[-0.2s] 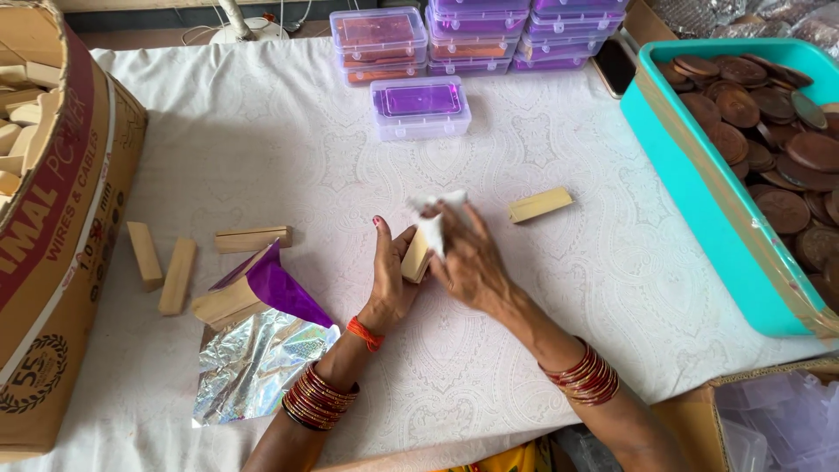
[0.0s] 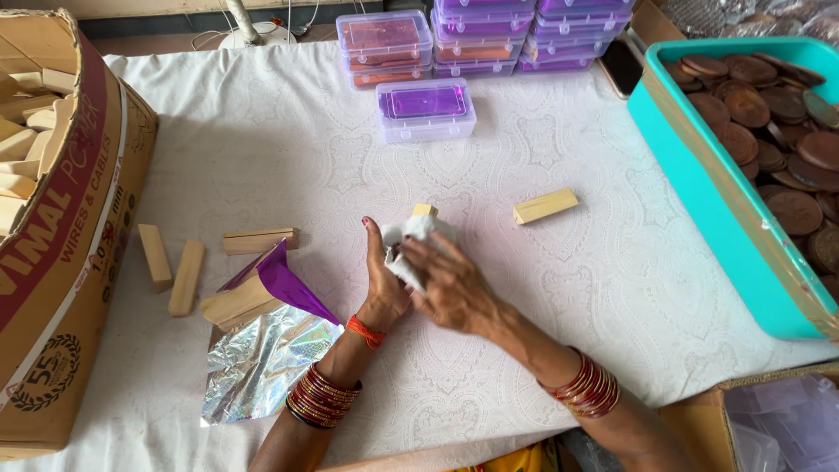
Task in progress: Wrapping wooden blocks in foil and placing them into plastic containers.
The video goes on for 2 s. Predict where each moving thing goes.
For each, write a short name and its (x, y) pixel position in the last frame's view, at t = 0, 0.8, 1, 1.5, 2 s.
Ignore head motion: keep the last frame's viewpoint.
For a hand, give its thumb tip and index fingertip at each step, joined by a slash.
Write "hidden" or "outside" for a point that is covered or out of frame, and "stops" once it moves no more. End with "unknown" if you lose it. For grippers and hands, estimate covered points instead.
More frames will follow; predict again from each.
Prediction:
light wooden block: (417, 235) (426, 252) (401, 231) stops
white cloth: (410, 249) (430, 218) (392, 260) (401, 257) (390, 264)
left hand: (365, 224)/(415, 228) (415, 237)/(433, 223) (397, 238)/(414, 218) (397, 238)/(416, 224) (396, 255)/(414, 223)
right hand: (413, 282)/(405, 257) (423, 261)/(439, 205) (397, 305)/(401, 245) (402, 300)/(405, 237) (395, 309)/(390, 248)

